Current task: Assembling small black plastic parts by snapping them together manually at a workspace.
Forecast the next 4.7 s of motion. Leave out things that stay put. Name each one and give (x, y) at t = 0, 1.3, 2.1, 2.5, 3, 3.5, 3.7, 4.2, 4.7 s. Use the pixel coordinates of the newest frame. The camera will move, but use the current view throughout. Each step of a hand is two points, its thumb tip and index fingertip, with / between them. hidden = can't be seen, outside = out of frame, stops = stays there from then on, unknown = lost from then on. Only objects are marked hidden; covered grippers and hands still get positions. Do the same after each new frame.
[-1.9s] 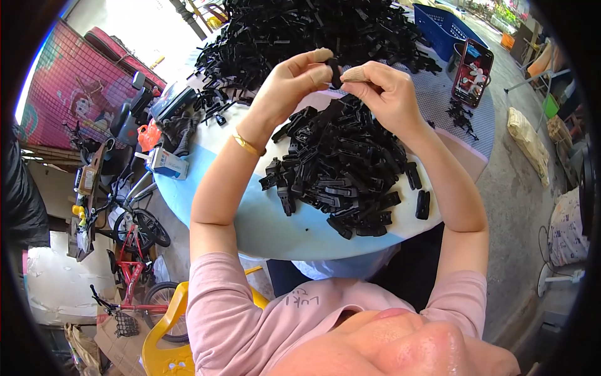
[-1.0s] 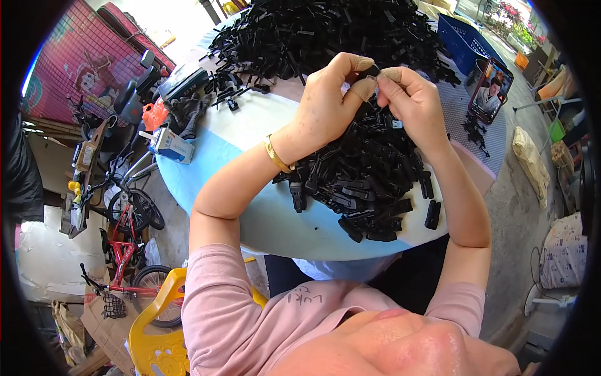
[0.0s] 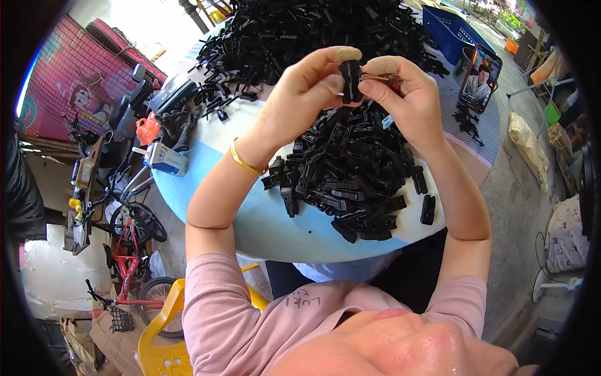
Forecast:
thin metal trimming tool with light blue handle: (381, 79) (372, 66) (362, 79) (380, 88) (383, 93) (385, 87) (386, 84) (389, 76) (373, 97)
small black plastic part: hidden hidden (307, 65) (349, 62) (357, 69) (346, 75) (348, 74) (348, 79) (346, 71)
left hand: (345, 78)/(357, 57) (321, 66)/(327, 51) (312, 71)/(306, 60) (352, 77)/(345, 50) (361, 88)/(352, 54) (349, 84)/(347, 65) (352, 82)/(351, 66) (339, 71)/(353, 58) (354, 88)/(355, 61)
right hand: (362, 87)/(364, 69) (379, 64)/(368, 62) (360, 81)/(355, 76) (355, 90)/(357, 76) (368, 72)/(366, 72) (359, 77)/(355, 80) (361, 76)/(355, 79) (369, 81)/(372, 68) (364, 76)/(354, 76)

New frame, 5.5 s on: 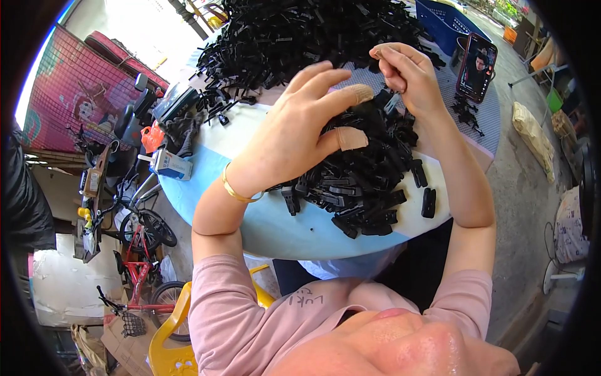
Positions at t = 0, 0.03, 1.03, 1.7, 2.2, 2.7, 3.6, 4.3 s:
left hand: (351, 116)/(358, 82) (348, 113)/(354, 77) outside outside outside (189, 91)/(185, 78) (277, 67)/(253, 65) (315, 81)/(304, 63)
right hand: (383, 55)/(368, 58) (382, 55)/(369, 57) (367, 69)/(358, 72) (363, 74)/(355, 76) (360, 75)/(353, 78) (359, 81)/(353, 84) (348, 91)/(342, 95) (347, 94)/(347, 78)

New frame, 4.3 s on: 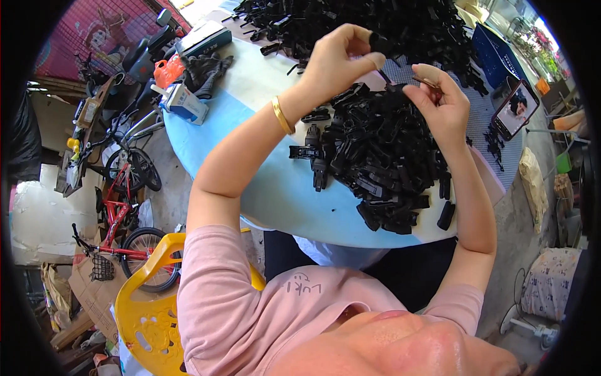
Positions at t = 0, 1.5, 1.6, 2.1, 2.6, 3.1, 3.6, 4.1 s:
thin metal trimming tool with light blue handle: (427, 83) hidden hidden (442, 87) (420, 88) (425, 97) (429, 106) (434, 90)
small black plastic part: (379, 44) (393, 81) (394, 80) (402, 72) (402, 72) (397, 79) hidden hidden
small black plastic part: hidden (322, 79) (322, 79) (322, 79) (322, 79) (322, 79) (322, 79) (377, 43)
left hand: (379, 61)/(371, 40) (400, 88)/(399, 73) (399, 86)/(401, 70) (399, 64)/(411, 50) (404, 93)/(412, 65) (404, 91)/(407, 73) (322, 63)/(338, 58) (373, 57)/(368, 44)
right hand: (408, 87)/(413, 72) (412, 84)/(405, 89) (411, 82)/(404, 86) (422, 89)/(429, 73) (423, 80)/(413, 78) (415, 84)/(404, 85) (423, 80)/(413, 78) (416, 87)/(419, 72)

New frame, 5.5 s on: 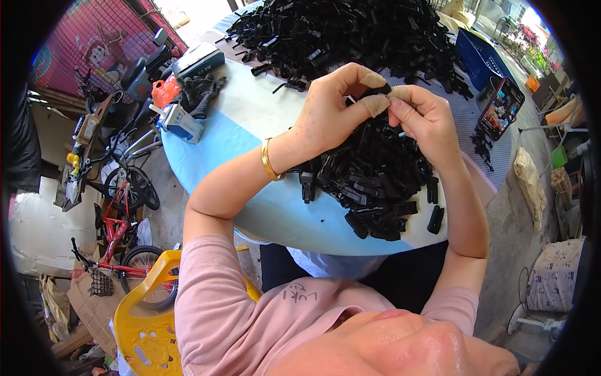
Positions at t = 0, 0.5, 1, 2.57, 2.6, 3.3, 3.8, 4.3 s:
thin metal trimming tool with light blue handle: (399, 111) (415, 92) (411, 102) (412, 111) (412, 110) (413, 108) (415, 110) hidden
small black plastic part: (377, 92) (364, 65) (390, 99) hidden hidden hidden hidden hidden
small black plastic part: hidden hidden hidden (309, 65) (309, 61) (378, 76) (388, 88) (378, 97)
left hand: (382, 104)/(377, 87) (364, 63)/(374, 45) (390, 121)/(400, 83) (313, 70)/(313, 65) (318, 66)/(316, 61) (377, 88)/(372, 61) (386, 104)/(386, 72) (384, 102)/(383, 86)
right hand: (392, 100)/(384, 99) (402, 97)/(404, 81) (393, 103)/(395, 92) (406, 86)/(400, 84) (405, 87)/(400, 83) (389, 111)/(397, 99) (409, 91)/(404, 87) (398, 98)/(390, 98)

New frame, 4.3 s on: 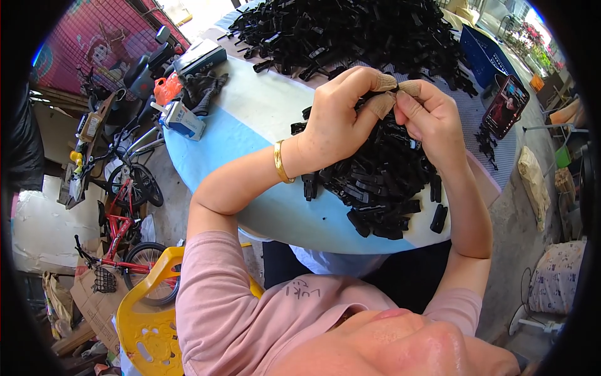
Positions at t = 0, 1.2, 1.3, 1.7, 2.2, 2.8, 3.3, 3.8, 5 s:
thin metal trimming tool with light blue handle: hidden (407, 109) (407, 113) (414, 116) (416, 111) (406, 98) (429, 107) hidden (405, 112)
small black plastic part: hidden hidden hidden hidden hidden (358, 52) (399, 90) (408, 108) (391, 98)
left hand: (387, 99)/(385, 82) (391, 102)/(393, 73) (390, 103)/(392, 74) (388, 101)/(397, 75) (330, 90)/(351, 86) (350, 71)/(358, 41) (383, 106)/(367, 47) (361, 94)/(411, 101) (384, 102)/(388, 81)
right hand: (400, 95)/(393, 95) (404, 94)/(390, 89) (402, 97)/(388, 92) (407, 95)/(396, 93) (405, 90)/(400, 88) (382, 110)/(394, 80) (402, 104)/(415, 79) (425, 114)/(411, 100) (403, 102)/(391, 98)

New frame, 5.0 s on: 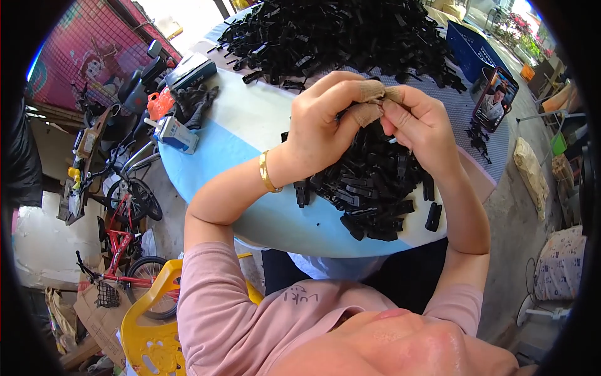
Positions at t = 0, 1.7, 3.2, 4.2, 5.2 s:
thin metal trimming tool with light blue handle: (389, 113) (397, 117) (398, 109) (408, 100) (394, 120)
small black plastic part: hidden hidden (375, 89) (353, 67) (367, 93)
left hand: (367, 105)/(369, 84) (373, 115)/(382, 75) (379, 105)/(375, 79) (345, 56)/(363, 40) (375, 108)/(371, 84)
right hand: (386, 103)/(374, 100) (391, 95)/(379, 98) (394, 94)/(388, 95) (395, 103)/(399, 87) (387, 99)/(374, 101)

